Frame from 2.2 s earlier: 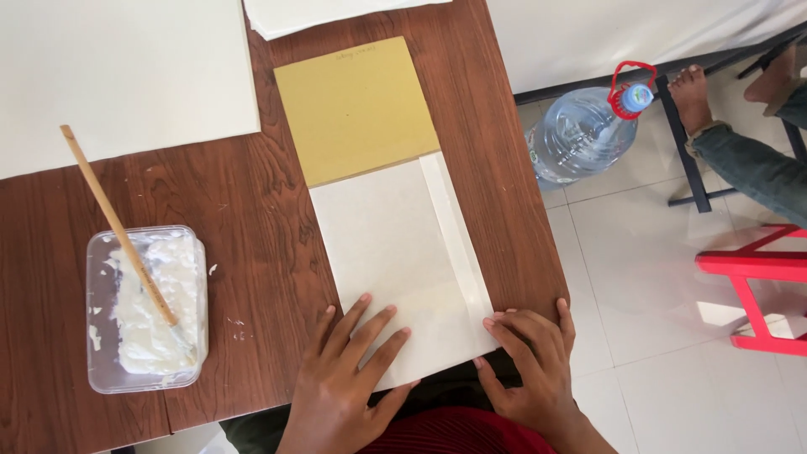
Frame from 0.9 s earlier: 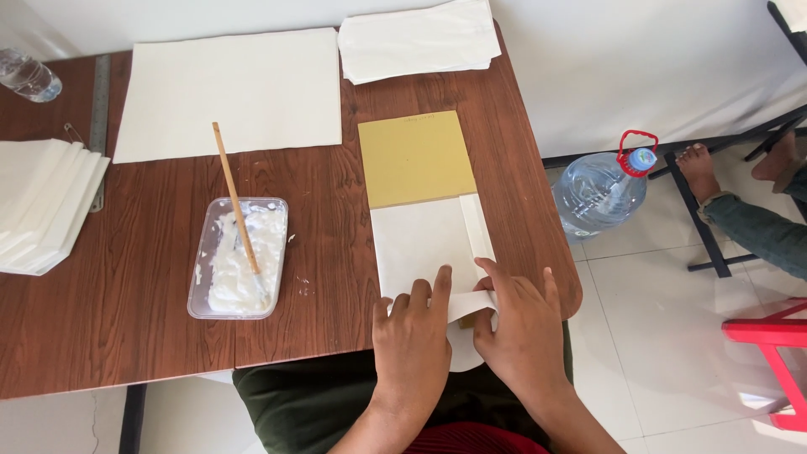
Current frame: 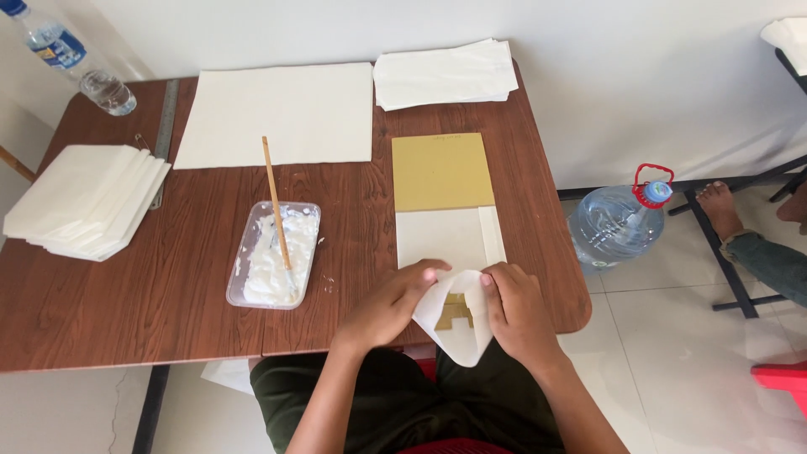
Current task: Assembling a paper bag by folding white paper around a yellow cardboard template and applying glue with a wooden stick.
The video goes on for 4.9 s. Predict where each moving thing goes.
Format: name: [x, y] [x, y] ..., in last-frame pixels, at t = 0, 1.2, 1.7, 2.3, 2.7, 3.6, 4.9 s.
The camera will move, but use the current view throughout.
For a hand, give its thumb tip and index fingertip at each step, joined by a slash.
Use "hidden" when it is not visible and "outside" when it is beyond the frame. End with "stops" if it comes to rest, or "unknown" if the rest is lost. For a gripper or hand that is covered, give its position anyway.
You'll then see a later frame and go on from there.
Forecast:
white folded paper bag: [451, 280] [451, 261] [450, 256] [450, 252] [448, 254] [447, 256] [440, 255]
yellow cardboard template: [443, 172] [443, 172] [436, 166] [438, 159] [437, 159] [428, 160] [428, 160]
left hand: [434, 270]/[457, 269] [447, 246]/[442, 256] [452, 240]/[448, 251] [448, 233]/[449, 241] [448, 232]/[443, 250] [448, 280]/[451, 241] [439, 278]/[441, 231]
right hand: [486, 272]/[478, 284] [473, 256]/[479, 268] [467, 253]/[467, 254] [458, 247]/[463, 254] [460, 244]/[463, 255] [459, 245]/[469, 248] [485, 288]/[480, 264]

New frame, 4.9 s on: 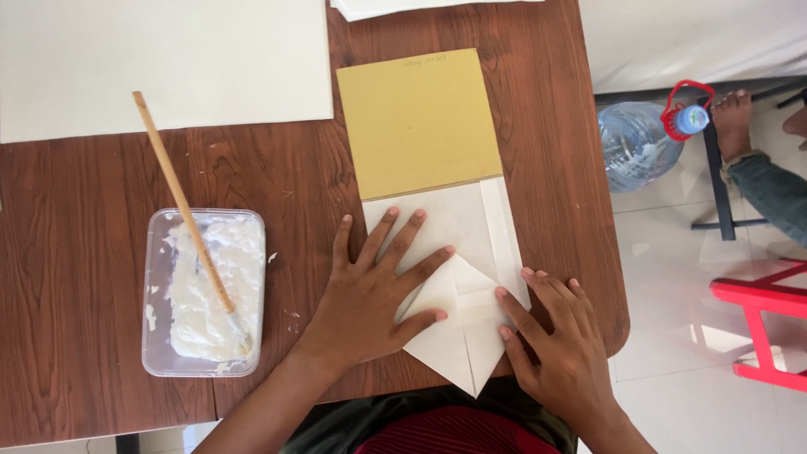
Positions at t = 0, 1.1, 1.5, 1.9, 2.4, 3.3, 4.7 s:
white folded paper bag: [446, 275] [425, 302] stops
wooden glue brush: [192, 221] [192, 221] [200, 230] [100, 154] [145, 192] [268, 198] [592, 240]
left hand: [447, 315]/[451, 248] [443, 347]/[443, 255] [437, 318]/[440, 247] [425, 304]/[434, 250] [428, 346]/[412, 326] [399, 380]/[384, 341] [429, 385]/[401, 332]
right hand: [508, 323]/[502, 291] [256, 217]/[240, 180] [138, 195]/[182, 202] [36, 147]/[130, 171] [92, 209]/[161, 211] [232, 212]/[252, 206] [632, 217]/[606, 226]

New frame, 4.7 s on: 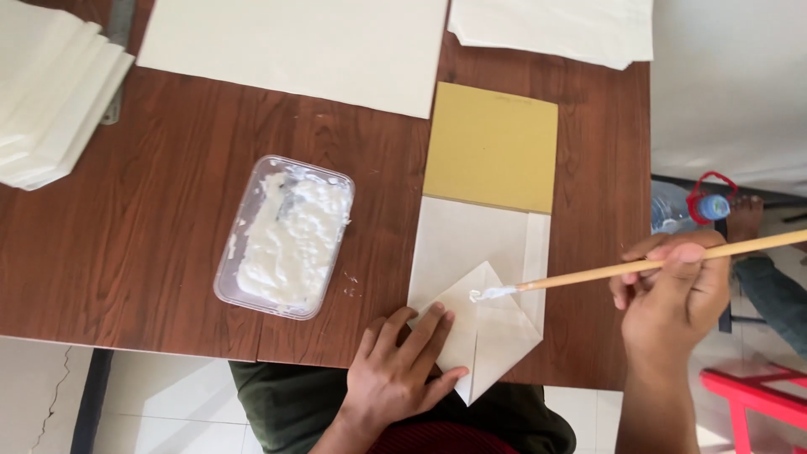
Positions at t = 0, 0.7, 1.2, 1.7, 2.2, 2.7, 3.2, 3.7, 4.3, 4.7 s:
wooden glue brush: [643, 265] [636, 268] [647, 285] [649, 301] [655, 331] [660, 328] [662, 335] [663, 327] [661, 328] [663, 336]
left hand: [467, 370]/[448, 316] [457, 359]/[445, 318] [458, 358]/[445, 320] [458, 356]/[445, 320] [457, 355]/[444, 320] [457, 355]/[444, 320] [459, 353]/[449, 318] [455, 344]/[449, 317] stops
right hand: [692, 244]/[660, 253] [674, 258]/[649, 263] [678, 277]/[652, 277] [690, 296]/[661, 296] [695, 329]/[665, 325] [718, 320]/[679, 325] [726, 330]/[684, 332] [725, 325]/[679, 329] [709, 324]/[668, 327] [702, 328]/[662, 331]

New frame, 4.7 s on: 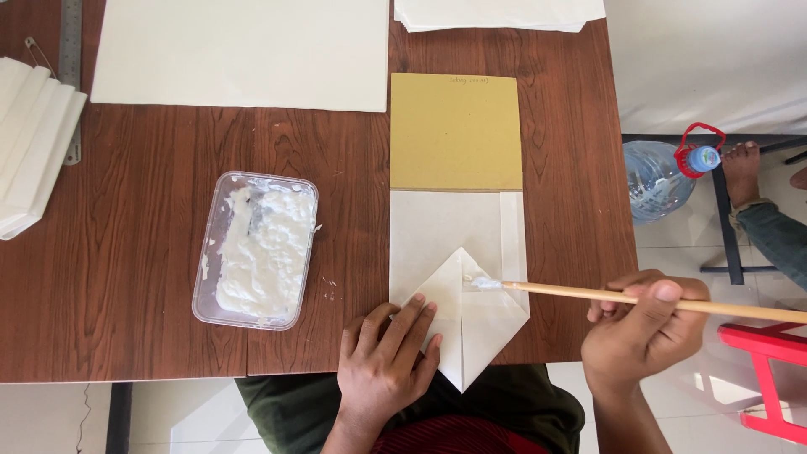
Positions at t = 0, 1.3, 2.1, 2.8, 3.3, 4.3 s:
wooden glue brush: [643, 300] [332, 157] [247, 196] stops
left hand: [438, 334]/[431, 308] [427, 339]/[428, 315] [412, 329]/[417, 317] [426, 292]/[427, 288] [420, 289]/[427, 285] [405, 306]/[426, 292]
right hand: [678, 286]/[643, 295] [294, 185]/[302, 191] [380, 181]/[394, 195] [498, 309]/[495, 292] [490, 306]/[489, 294] [498, 310]/[485, 309]

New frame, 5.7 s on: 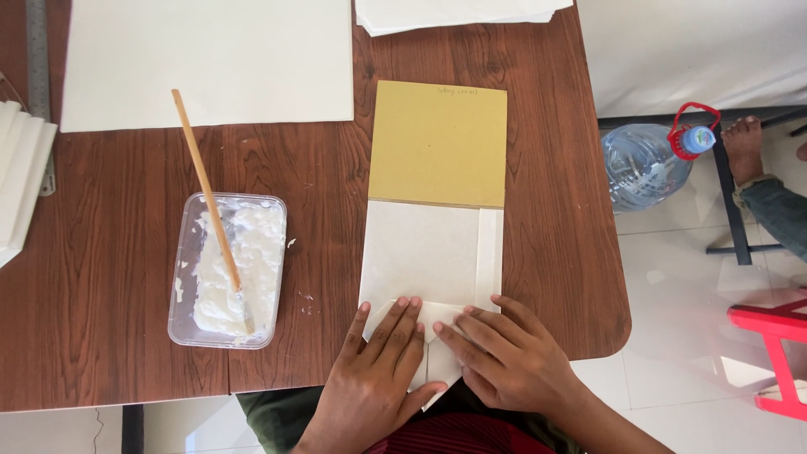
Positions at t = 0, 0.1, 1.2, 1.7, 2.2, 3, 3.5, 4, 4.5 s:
white folded paper bag: [431, 294] [431, 295] [431, 313] [436, 313] [452, 302] [454, 264] [454, 264] [454, 264] [457, 284]
yellow cardboard template: [439, 144] [439, 144] [439, 144] [439, 144] [439, 144] [439, 144] [439, 144] [439, 144] [445, 125]
wooden glue brush: [213, 211] [213, 211] [213, 211] [213, 211] [213, 211] [226, 205] [188, 150] [210, 148] [284, 182]
left hand: [451, 384]/[421, 326] [449, 381]/[427, 317] [385, 343]/[385, 338] [381, 352]/[400, 331] [418, 397]/[416, 329] [415, 350]/[412, 296] [418, 347]/[413, 299] [409, 355]/[407, 301] [410, 364]/[407, 305]
right hand: [462, 348]/[441, 324] [447, 357]/[439, 323] [483, 359]/[441, 354] [469, 388]/[438, 366] [484, 381]/[458, 356] [169, 172]/[199, 185] [131, 169]/[170, 173] [146, 171]/[198, 173] [237, 207]/[258, 201]

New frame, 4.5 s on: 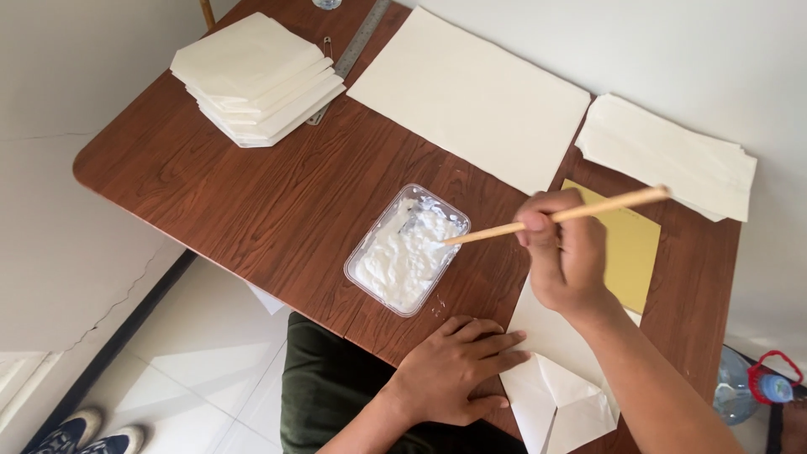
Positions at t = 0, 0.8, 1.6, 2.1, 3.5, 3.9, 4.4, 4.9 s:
white folded paper bag: [562, 366] [577, 323] stops
yellow cardboard template: [614, 246] [602, 213] stops
wooden glue brush: [551, 219] outside outside outside outside outside outside outside
left hand: [508, 403]/[526, 355] [536, 350]/[555, 325] [538, 351]/[546, 326] [537, 353]/[546, 326] [548, 350]/[577, 343] stops
right hand: [542, 218]/[532, 221] outside outside outside outside outside outside outside

